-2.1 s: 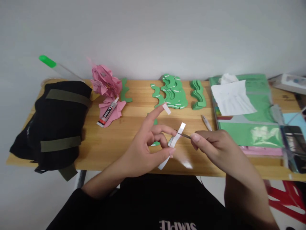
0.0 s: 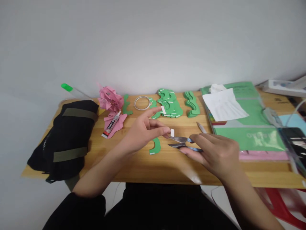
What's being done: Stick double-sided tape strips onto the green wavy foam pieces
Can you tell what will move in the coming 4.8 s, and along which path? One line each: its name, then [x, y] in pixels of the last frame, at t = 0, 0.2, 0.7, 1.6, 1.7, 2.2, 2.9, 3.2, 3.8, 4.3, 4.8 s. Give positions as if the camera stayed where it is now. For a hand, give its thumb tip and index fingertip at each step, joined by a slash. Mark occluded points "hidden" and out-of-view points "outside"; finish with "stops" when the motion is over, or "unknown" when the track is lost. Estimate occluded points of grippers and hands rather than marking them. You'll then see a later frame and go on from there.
thread snips with blue handles: [185, 144] [185, 144] [183, 132] [180, 127] [180, 128] [179, 127] [178, 130] [179, 133] [177, 133] [167, 136] [156, 134]
small white tape strip: [164, 110] [166, 110] [157, 103] [161, 105] [160, 104] [160, 105] [155, 104] [138, 106] [152, 122] [132, 129] [137, 129]
small white tape strip: [173, 133] [173, 133] [170, 119] [175, 121] [174, 121] [173, 121] [165, 126] [150, 126] [157, 143] [159, 138] [150, 137]
left hand: [172, 129]/[165, 109] [174, 132]/[166, 110] [171, 119]/[157, 100] [177, 121]/[160, 103] [177, 121]/[161, 104] [175, 121]/[161, 104] [165, 126]/[156, 101] [150, 127]/[141, 104] [158, 142]/[155, 122] [143, 146]/[133, 127] [154, 149]/[134, 127]
right hand: [179, 147]/[192, 145] [179, 147]/[192, 146] [185, 129]/[181, 145] [183, 126]/[179, 142] [183, 126]/[179, 142] [181, 124]/[182, 143] [180, 127]/[180, 147] [181, 129]/[173, 142] [162, 139]/[166, 143] [161, 139]/[166, 143] [154, 136]/[156, 139]

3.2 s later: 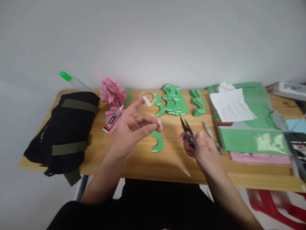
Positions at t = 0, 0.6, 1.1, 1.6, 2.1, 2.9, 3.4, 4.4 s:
thread snips with blue handles: [188, 133] [185, 133] [171, 134] [160, 132] [159, 134] [159, 127] [175, 127] [182, 131]
small white tape strip: [147, 101] [159, 120] [135, 125] [140, 126] [140, 126] [139, 125] [132, 127] hidden
small white tape strip: [160, 125] [165, 142] [163, 137] [154, 135] hidden hidden [157, 135] [157, 135]
left hand: [160, 125]/[149, 99] [166, 141]/[161, 119] [146, 144]/[137, 123] [156, 147]/[137, 123] [157, 147]/[137, 123] [155, 146]/[137, 123] [151, 146]/[133, 126] [161, 149]/[151, 131]
right hand: [191, 129]/[179, 141] [169, 138]/[172, 142] [165, 137]/[169, 141] [157, 134]/[159, 137] [158, 136]/[158, 138] [156, 135]/[161, 136] [169, 133]/[172, 139] [172, 135]/[175, 139]

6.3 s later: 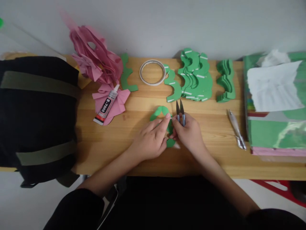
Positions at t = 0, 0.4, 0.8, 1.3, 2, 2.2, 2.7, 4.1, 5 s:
thread snips with blue handles: [181, 114] [186, 112] [184, 111] [256, 132] hidden outside outside [268, 160] [252, 147]
green wavy foam piece: [166, 127] [170, 128] [171, 128] [157, 134] stops
small white tape strip: hidden hidden hidden [214, 141] [270, 172] [271, 171] [295, 160] [285, 144] [288, 174]
left hand: [164, 135]/[170, 112] [167, 137]/[173, 116] [168, 136]/[168, 107] [203, 168]/[219, 141] [267, 180]/[253, 179] [273, 182]/[255, 181] [274, 176]/[279, 188] [300, 161]/[273, 151] unknown
right hand: [172, 117]/[175, 122] [177, 116]/[180, 125] [173, 116]/[181, 125] [221, 145]/[212, 147] [302, 191]/[260, 178] [296, 185]/[256, 174] [300, 177]/[249, 145] outside/[235, 167] [286, 156]/[232, 165]

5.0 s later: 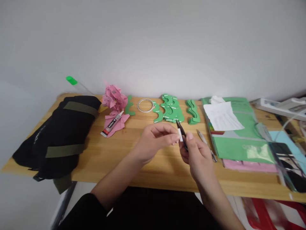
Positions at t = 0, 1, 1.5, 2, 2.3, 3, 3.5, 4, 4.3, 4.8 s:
thread snips with blue handles: [183, 135] [175, 153] [159, 139] [178, 141] [168, 140] [167, 140] [166, 142] [174, 138] [169, 133] [177, 134]
green wavy foam piece: [144, 143] [144, 143] [144, 143] [151, 140] [152, 140] [153, 140] [152, 140] [154, 141] [162, 145] [167, 143]
small white tape strip: [180, 135] [158, 139] [148, 147] [167, 145] [159, 145] [160, 145] [160, 146] [160, 146] hidden hidden
left hand: [182, 135]/[175, 137] [159, 138]/[152, 124] [143, 144]/[136, 134] [165, 187]/[158, 158] [167, 188]/[160, 159] [166, 184]/[159, 160] [166, 182]/[160, 156] [147, 151]/[136, 133] [156, 150]/[149, 131] [150, 144]/[143, 127]
right hand: [187, 133]/[181, 152] [168, 155]/[175, 155] [149, 146]/[153, 148] [168, 144]/[174, 148] [161, 143]/[164, 148] [162, 144]/[164, 148] [162, 145]/[166, 147] [168, 140]/[170, 145] [162, 134]/[165, 142] [170, 140]/[179, 147]

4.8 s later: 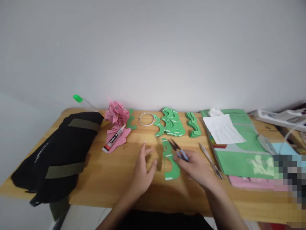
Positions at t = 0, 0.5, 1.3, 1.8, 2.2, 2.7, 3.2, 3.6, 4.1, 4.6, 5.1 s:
thread snips with blue handles: [179, 151] [182, 107] [138, 122] [141, 128] [153, 161] [163, 153] [168, 153] [171, 151] [179, 150] [182, 149] [176, 153]
green wavy foam piece: [170, 159] [174, 118] hidden hidden hidden hidden hidden hidden hidden hidden hidden
green wavy foam piece: [131, 119] [131, 119] [131, 120] [137, 129] [145, 153] [149, 159] [137, 157] stops
green wavy foam piece: hidden hidden hidden hidden hidden [155, 152] [158, 161] [163, 158] [165, 150] [166, 156] [150, 160]
green wavy foam piece: hidden hidden hidden hidden hidden [154, 153] [157, 162] [162, 159] [166, 149] [169, 155] [168, 163]
left hand: [152, 160]/[145, 143] [147, 153]/[144, 139] [131, 143]/[130, 141] [128, 147]/[129, 143] [139, 162]/[135, 149] [149, 169]/[138, 151] [141, 161]/[132, 147] [158, 170]/[150, 145] [161, 162]/[154, 142] [158, 162]/[147, 143] [144, 165]/[133, 149]
right hand: [173, 157]/[182, 164] [178, 115]/[183, 118] [135, 130]/[136, 126] [139, 137]/[140, 135] [151, 170]/[150, 168] [150, 160]/[158, 160] [159, 160]/[166, 163] [164, 157]/[168, 163] [168, 153]/[171, 154] [169, 151]/[176, 158] [167, 158]/[178, 166]

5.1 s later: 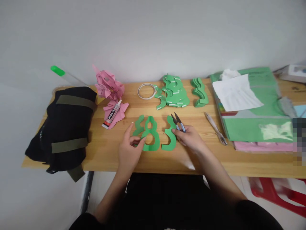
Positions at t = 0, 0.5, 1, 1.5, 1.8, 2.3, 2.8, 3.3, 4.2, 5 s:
thread snips with blue handles: [179, 123] [187, 123] [184, 120] [175, 114] [174, 115] [174, 115] [188, 116] [188, 120] [208, 99] [191, 120]
roll of double-sided tape: [147, 91] [147, 91] [147, 91] [147, 91] [147, 91] [147, 91] [147, 91] [146, 91] [169, 143] [169, 144]
green wavy foam piece: [152, 133] [155, 121] stops
left hand: [145, 137]/[133, 124] [163, 146]/[159, 128] [165, 140]/[165, 127] [170, 139]/[167, 125] [171, 139]/[168, 125] [171, 138]/[168, 124] [168, 126]/[167, 121] [146, 97]/[148, 100] [178, 144]/[177, 125] [176, 145]/[178, 130]
right hand: [169, 129]/[181, 136] [176, 127]/[179, 133] [172, 123]/[176, 129] [170, 119]/[172, 124] [170, 119]/[172, 124] [169, 120]/[171, 124] [183, 118]/[184, 124] [183, 122]/[186, 130] [187, 105]/[185, 110] [193, 115]/[203, 140]

